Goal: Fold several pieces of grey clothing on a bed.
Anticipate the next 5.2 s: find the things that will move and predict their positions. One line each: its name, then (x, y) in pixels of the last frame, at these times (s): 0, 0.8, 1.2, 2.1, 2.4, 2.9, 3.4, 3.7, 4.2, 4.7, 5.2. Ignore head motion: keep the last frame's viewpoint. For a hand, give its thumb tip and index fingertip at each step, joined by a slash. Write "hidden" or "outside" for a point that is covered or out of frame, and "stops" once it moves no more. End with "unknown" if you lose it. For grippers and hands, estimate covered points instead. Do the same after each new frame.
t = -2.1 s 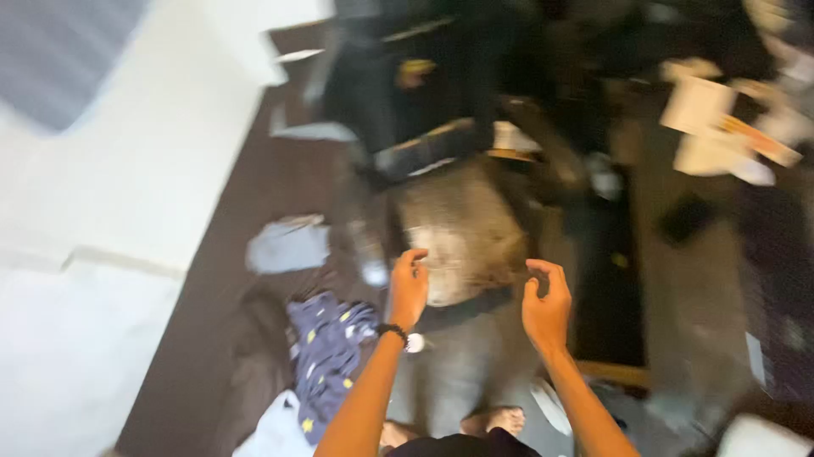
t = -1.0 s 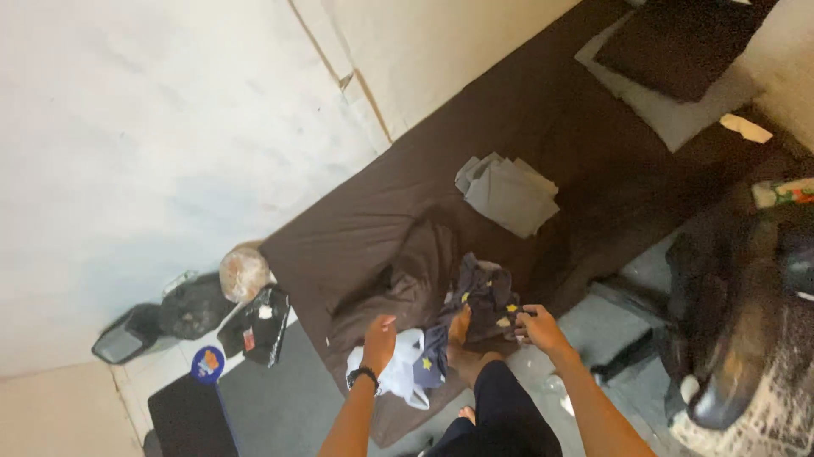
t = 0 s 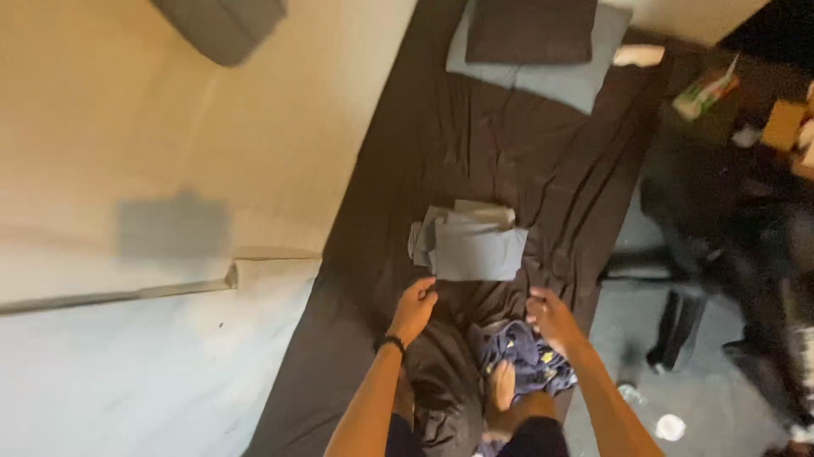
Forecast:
blue-grey trousers: (477, 250) (468, 238) (470, 237) (477, 242) (484, 250) (490, 241) (494, 247) (509, 249) (480, 246) (488, 245) (496, 242)
left hand: (434, 294)/(433, 279) (464, 257)/(448, 214) (467, 255)/(460, 227) (441, 250)/(451, 243) (454, 237)/(453, 231) (464, 215)/(463, 209) (447, 199)/(446, 196) (495, 287)/(505, 238) (467, 229)/(472, 228) (474, 243)/(478, 226) (479, 235)/(487, 226)
right hand: (532, 302)/(531, 293) (492, 239)/(518, 236) (497, 241)/(520, 246) (507, 245)/(514, 242) (500, 251)/(513, 239) (527, 245)/(535, 231) (528, 247)/(535, 232) (524, 238)/(521, 229) (540, 237)/(545, 219) (519, 238)/(525, 224) (532, 236)/(536, 224)

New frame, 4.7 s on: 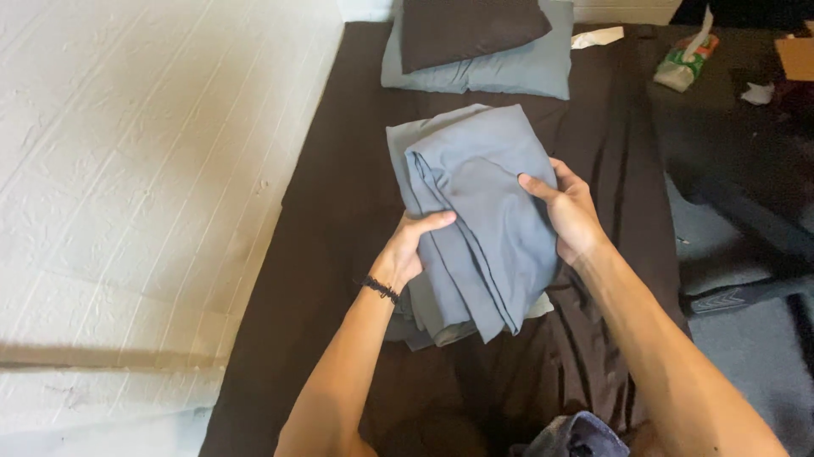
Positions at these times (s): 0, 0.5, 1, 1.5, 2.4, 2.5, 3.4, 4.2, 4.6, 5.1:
blue-grey trousers: (478, 218) (492, 218) (639, 282) (659, 298) (613, 252) (609, 250) (487, 283) (477, 270) (477, 285) (472, 295)
worn black gaming chair: (767, 254) (767, 254) (767, 254) outside outside (678, 300) stops
left hand: (451, 216)/(454, 200) (459, 208)/(469, 200) (616, 254)/(626, 248) (637, 264)/(644, 255) (587, 227)/(595, 213) (584, 226)/(592, 211) (470, 269)/(474, 259) (351, 255)/(360, 246) (378, 276)/(380, 268) (470, 299)/(427, 263)
right hand: (521, 178)/(523, 161) (542, 179)/(543, 168) outside outside outside outside (518, 243)/(504, 260) (620, 217)/(597, 219) (569, 221)/(562, 228) (539, 283)/(550, 287)

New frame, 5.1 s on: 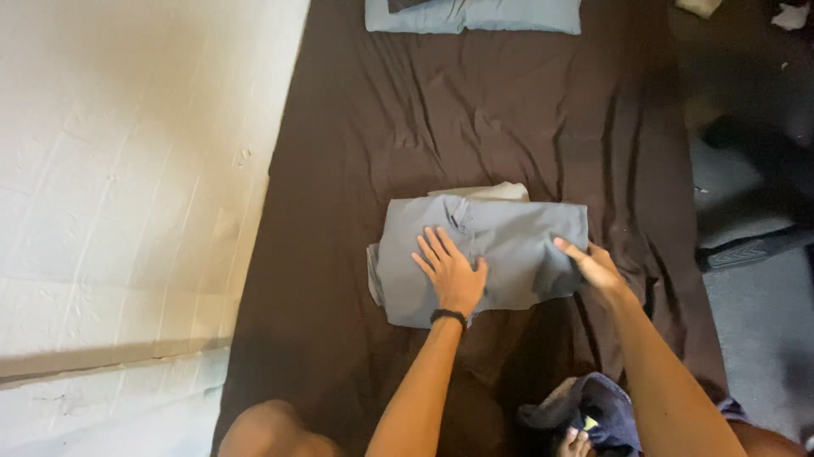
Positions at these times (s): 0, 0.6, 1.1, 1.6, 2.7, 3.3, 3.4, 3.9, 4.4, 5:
blue-grey trousers: (486, 256) (460, 251) (457, 256) (489, 253) (446, 254) (440, 257) (440, 256) (443, 193) (463, 209) (470, 230)
left hand: (485, 261)/(437, 226) (330, 238)/(330, 234) (318, 262)/(316, 253) (391, 228)/(396, 213) (443, 287)/(450, 278) (423, 249)/(389, 243) (423, 253)/(402, 252) (415, 221)/(394, 179) (426, 229)/(415, 211) (405, 249)/(432, 221)
right hand: (557, 241)/(568, 244) (579, 224)/(578, 217) (582, 228)/(585, 220) (579, 228)/(580, 219) (412, 243)/(425, 231) (465, 251)/(487, 245) (460, 256)/(474, 239) (471, 219)/(479, 176) (493, 227)/(491, 210) (519, 225)/(510, 201)

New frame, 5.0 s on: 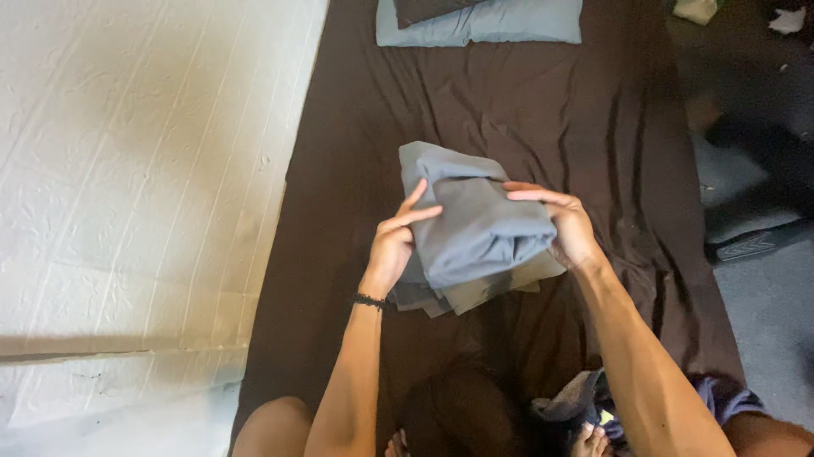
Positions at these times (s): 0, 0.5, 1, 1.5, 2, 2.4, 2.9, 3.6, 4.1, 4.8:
blue-grey trousers: (476, 218) (469, 224) (462, 212) (483, 245) (480, 246) (490, 264) (495, 276) (471, 225) (740, 138) outside
left hand: (415, 239)/(440, 211) (427, 231)/(421, 213) (433, 237)/(423, 199) (422, 236)/(426, 229) (435, 234)/(435, 206) (401, 212)/(394, 192) (421, 243)/(413, 235) (404, 216)/(405, 212) (620, 114)/(628, 56) outside
right hand: (521, 212)/(512, 190) (509, 231)/(514, 189) (510, 226)/(520, 185) (527, 211)/(520, 218) (503, 217)/(497, 204) (507, 229)/(494, 195) (526, 204)/(493, 213) (514, 211)/(522, 190) outside outside

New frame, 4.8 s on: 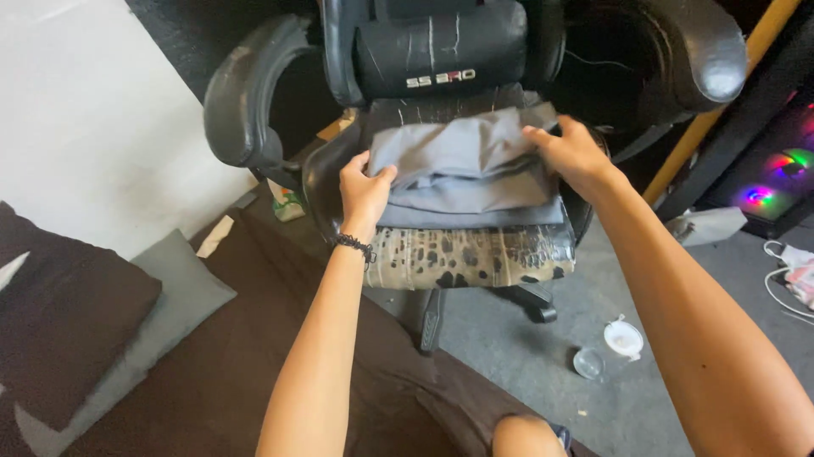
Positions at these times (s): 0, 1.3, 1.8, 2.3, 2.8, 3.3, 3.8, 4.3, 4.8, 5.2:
left hand: (388, 164)/(378, 150) outside outside outside outside outside outside outside outside outside

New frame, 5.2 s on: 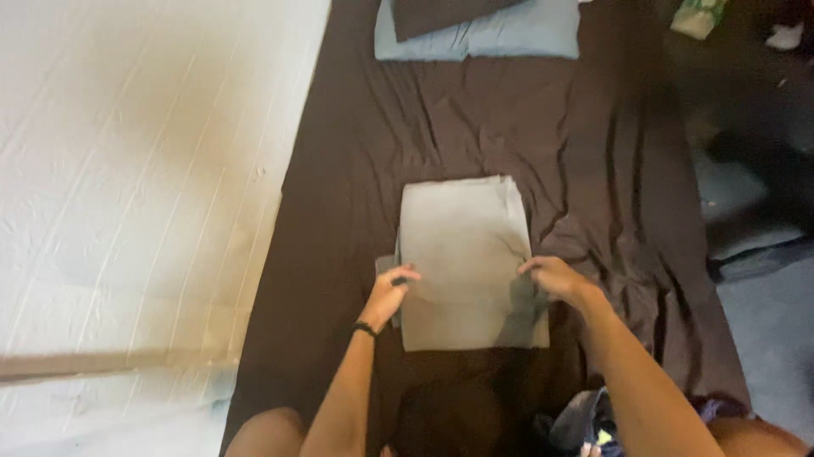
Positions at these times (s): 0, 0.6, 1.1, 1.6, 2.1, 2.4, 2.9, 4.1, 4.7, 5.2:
light grey garment: (468, 264) (465, 256) (464, 259) (462, 256) (518, 272) (507, 275) (493, 247) (483, 215) (479, 264) (481, 271)
left hand: (404, 296)/(423, 286) (419, 279)/(406, 273) (422, 288)/(402, 277) (424, 248)/(403, 246) (446, 312)/(436, 321) (447, 227)/(433, 215) (408, 251)/(401, 244) (388, 187)/(378, 170) (389, 329)/(399, 320) (397, 335)/(412, 326)
right hand: (535, 282)/(516, 281) (504, 262)/(531, 257) (501, 264)/(520, 251) (496, 276)/(528, 283) (556, 251)/(567, 229) (568, 298)/(589, 286) (578, 227)/(586, 216) (575, 171)/(578, 156) (605, 294)/(576, 287) (594, 324)/(572, 311)

